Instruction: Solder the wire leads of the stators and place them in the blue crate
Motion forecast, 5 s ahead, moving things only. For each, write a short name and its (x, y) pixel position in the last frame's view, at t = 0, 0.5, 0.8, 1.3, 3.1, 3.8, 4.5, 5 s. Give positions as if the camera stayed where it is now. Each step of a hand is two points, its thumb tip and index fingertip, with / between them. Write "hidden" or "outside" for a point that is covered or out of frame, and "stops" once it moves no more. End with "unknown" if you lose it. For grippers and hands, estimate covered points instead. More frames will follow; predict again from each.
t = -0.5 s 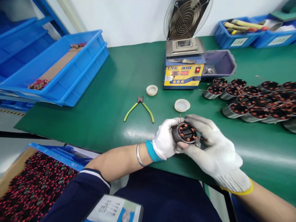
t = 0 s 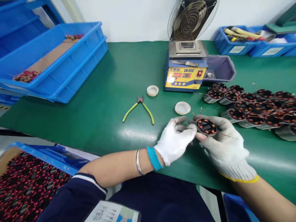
copper-wound metal stator: (205, 128) (216, 127) (202, 110) (199, 107) (202, 15) outside outside hidden
right hand: (194, 133)/(202, 119) (205, 132)/(204, 114) (194, 112)/(200, 101) (191, 109)/(197, 103) (197, 13)/(212, 28) outside outside (282, 158)/outside

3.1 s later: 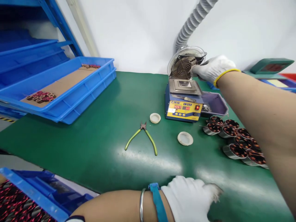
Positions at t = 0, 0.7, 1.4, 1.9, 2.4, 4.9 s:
copper-wound metal stator: (195, 68) outside hidden hidden hidden hidden
copper-wound metal stator: (255, 158) (255, 158) (255, 158) (255, 158) (251, 158) outside
left hand: outside/(218, 194) (224, 219)/(212, 187) unknown
right hand: (191, 67)/(203, 76) outside unknown

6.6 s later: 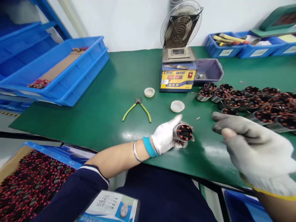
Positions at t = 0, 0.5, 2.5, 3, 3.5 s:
copper-wound metal stator: (183, 133) (180, 128) hidden (203, 162) hidden
left hand: (181, 114)/(192, 129) (172, 111)/(183, 120) unknown
right hand: (219, 129)/(219, 130) (190, 137)/(188, 138) unknown

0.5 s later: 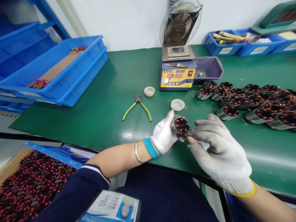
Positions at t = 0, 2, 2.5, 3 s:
copper-wound metal stator: (180, 126) hidden (203, 159) hidden

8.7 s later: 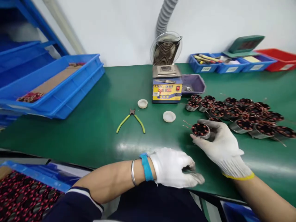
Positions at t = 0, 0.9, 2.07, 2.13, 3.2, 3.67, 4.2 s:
copper-wound metal stator: (201, 131) (176, 138) (189, 170) (190, 172) (180, 148) (180, 156) (182, 150)
left hand: (203, 180)/(188, 174) (190, 145)/(182, 136) (171, 122)/(176, 142) (176, 127)/(183, 148) (181, 133)/(182, 140) (183, 138)/(185, 149) (178, 135)/(176, 138)
right hand: (191, 133)/(201, 122) (177, 149)/(181, 129) unknown

